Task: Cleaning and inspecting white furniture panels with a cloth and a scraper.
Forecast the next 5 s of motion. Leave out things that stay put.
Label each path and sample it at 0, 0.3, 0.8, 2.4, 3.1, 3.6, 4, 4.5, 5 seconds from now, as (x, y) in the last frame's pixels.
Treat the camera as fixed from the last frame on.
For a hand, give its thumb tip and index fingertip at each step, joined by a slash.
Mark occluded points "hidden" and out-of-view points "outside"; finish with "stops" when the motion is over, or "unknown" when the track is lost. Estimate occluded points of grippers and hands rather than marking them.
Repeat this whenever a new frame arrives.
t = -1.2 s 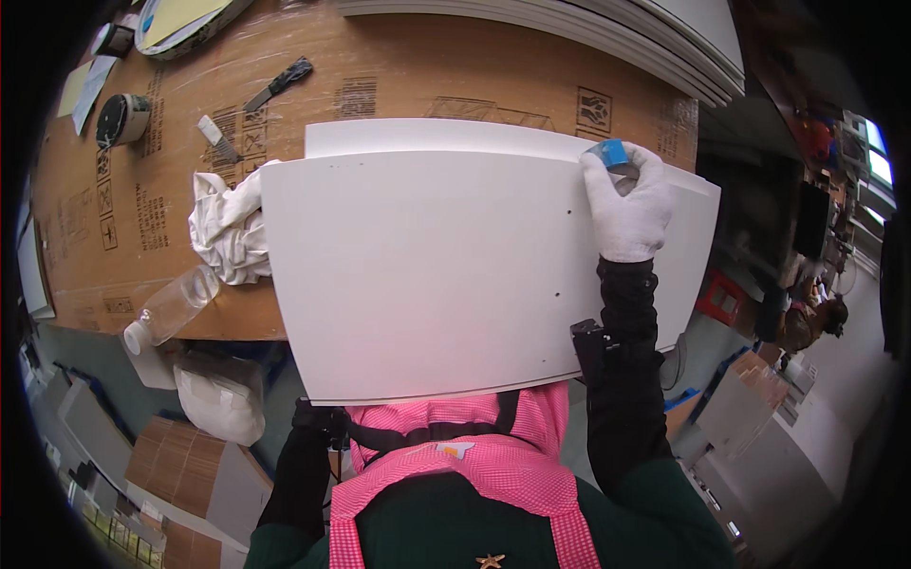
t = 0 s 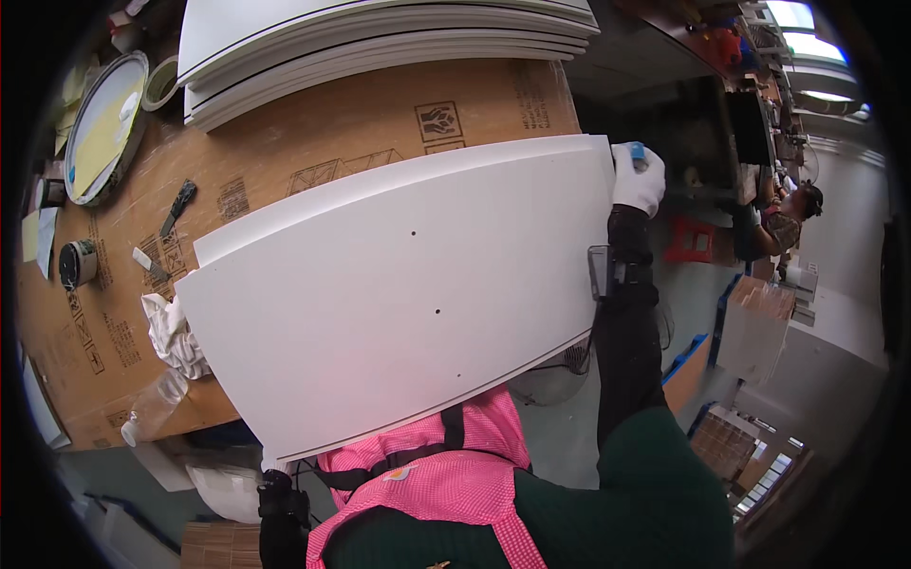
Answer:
small blue scraper: (636, 152) (659, 262) (642, 331) (685, 196) (634, 276) (683, 336) (694, 347) (688, 330) (693, 281)
white panel with drilled holes: (406, 292) (409, 288) (484, 285) (557, 29) stops
left hand: (290, 432)/(283, 431) (222, 420)/(251, 417) (197, 396)/(215, 395) (615, 322)/(621, 286) (244, 351)/(201, 338) (589, 216)/(584, 164) (616, 361)/(617, 350) (609, 365)/(611, 353) (557, 305)/(559, 263)
right hand: (627, 152)/(645, 155) (674, 262)/(664, 260) (641, 330)/(630, 322) (683, 186)/(668, 170) (648, 278)/(629, 269) (692, 339)/(682, 328) (701, 351)/(695, 336) (697, 335)/(688, 312) (701, 283)/(686, 258)

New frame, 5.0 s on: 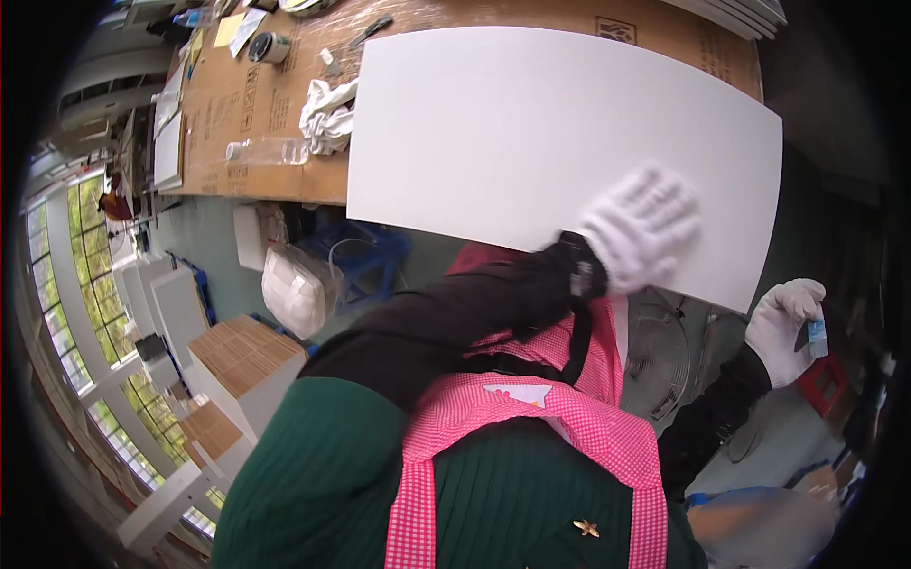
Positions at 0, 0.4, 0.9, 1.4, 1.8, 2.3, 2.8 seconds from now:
small blue scraper: (817, 337) (803, 273) (820, 294) (801, 247) (800, 295) (779, 378) (771, 380)
left hand: (665, 257)/(685, 209) (345, 217)/(325, 204) (723, 245)/(742, 202) (368, 175)/(334, 152) (714, 161)/(693, 84) (699, 338)/(720, 308) (752, 168)/(729, 171)
right hand: (823, 347)/(822, 299) (813, 285)/(797, 229) (828, 307)/(822, 260) (811, 257)/(795, 211) (809, 308)/(802, 277) (784, 390)/(786, 363) (775, 388)/(778, 359)

